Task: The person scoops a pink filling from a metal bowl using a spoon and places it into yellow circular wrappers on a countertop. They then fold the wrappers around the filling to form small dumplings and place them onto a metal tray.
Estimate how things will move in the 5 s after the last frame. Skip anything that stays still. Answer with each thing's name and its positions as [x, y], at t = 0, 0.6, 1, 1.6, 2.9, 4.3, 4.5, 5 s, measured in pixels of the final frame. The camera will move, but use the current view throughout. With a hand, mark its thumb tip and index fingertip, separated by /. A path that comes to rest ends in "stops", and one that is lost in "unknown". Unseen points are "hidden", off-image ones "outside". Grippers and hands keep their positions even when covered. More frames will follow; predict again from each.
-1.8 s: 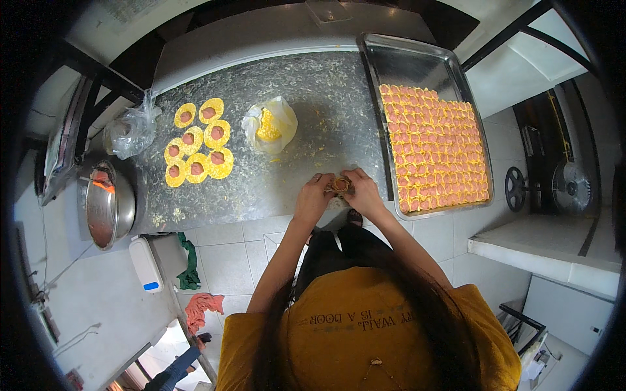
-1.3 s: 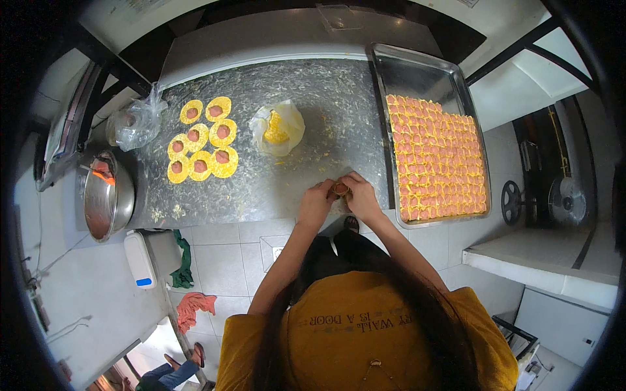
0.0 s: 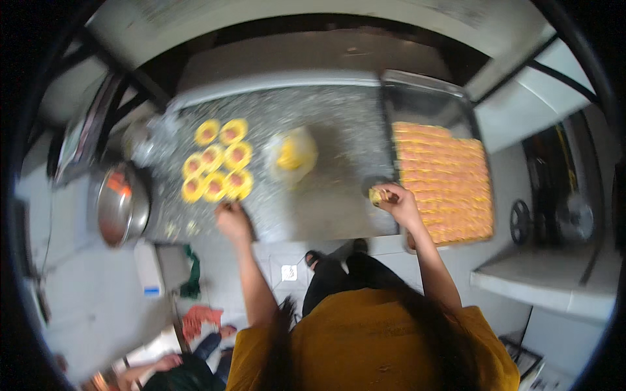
yellow dumpling with pink filling: [377, 195] [447, 128] [444, 132] [442, 132] hidden hidden hidden hidden
yellow wrapper with pink filling: [238, 183] [227, 203] [254, 201] [285, 195] [344, 200] [351, 213] [354, 213] [358, 210]
left hand: [234, 202]/[229, 203] [211, 211]/[216, 201] [232, 213]/[237, 201] [260, 207]/[265, 195] [334, 208]/[333, 195] [345, 217]/[341, 205] [350, 220]/[347, 207] [353, 217]/[349, 206]
right hand: [380, 205]/[376, 189] [454, 132]/[447, 124] [451, 134]/[442, 128] [446, 135]/[439, 129] [357, 202]/[350, 193] [359, 215]/[353, 204] [362, 214]/[356, 205] [364, 211]/[358, 204]

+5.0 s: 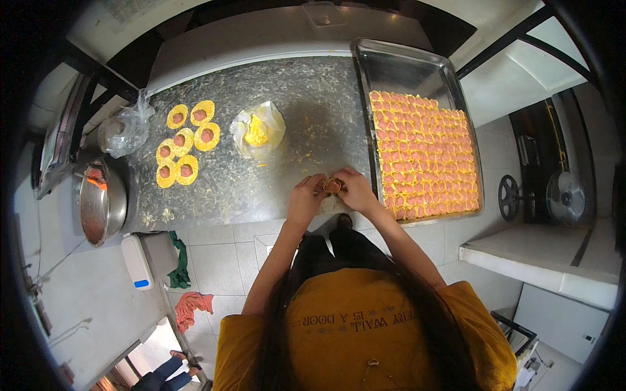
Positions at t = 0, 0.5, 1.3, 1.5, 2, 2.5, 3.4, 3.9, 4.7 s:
yellow wrapper with pink filling: [333, 185] [330, 184] [334, 183] [334, 184] [336, 183] [352, 164] [430, 106] [428, 105] hidden
yellow wrapper with pink filling: [186, 170] [186, 170] [186, 170] [186, 170] [186, 170] [186, 170] [209, 194] [234, 181] [309, 182]
left hand: [328, 192]/[324, 180] [323, 191]/[320, 183] [328, 191]/[326, 180] [327, 188]/[327, 178] [321, 188]/[317, 176] [186, 182]/[184, 191] [197, 206]/[203, 194] [223, 189]/[227, 180] [293, 185]/[288, 178]
right hand: [340, 186]/[334, 178] [338, 185]/[333, 178] [342, 186]/[334, 173] [342, 188]/[335, 173] [337, 190]/[335, 167] [358, 171]/[356, 156] [438, 109]/[432, 106] [433, 106]/[426, 101] [324, 177]/[321, 177]

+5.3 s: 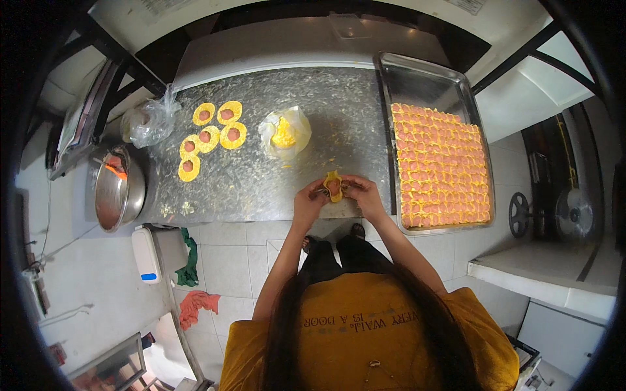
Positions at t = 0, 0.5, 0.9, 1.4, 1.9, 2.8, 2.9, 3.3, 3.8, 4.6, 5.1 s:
yellow wrapper with pink filling: [334, 186] [338, 180] [342, 188] [339, 192] [342, 198] [346, 192] [345, 192] [346, 189] stops
left hand: [325, 194]/[326, 182] [331, 189]/[328, 182] [333, 194]/[329, 187] [335, 202]/[333, 186] [337, 204]/[334, 195] [340, 198]/[338, 188] [340, 198]/[337, 189] [340, 197]/[338, 186] [338, 194]/[336, 184] [339, 193]/[338, 181] [230, 182]/[229, 182]

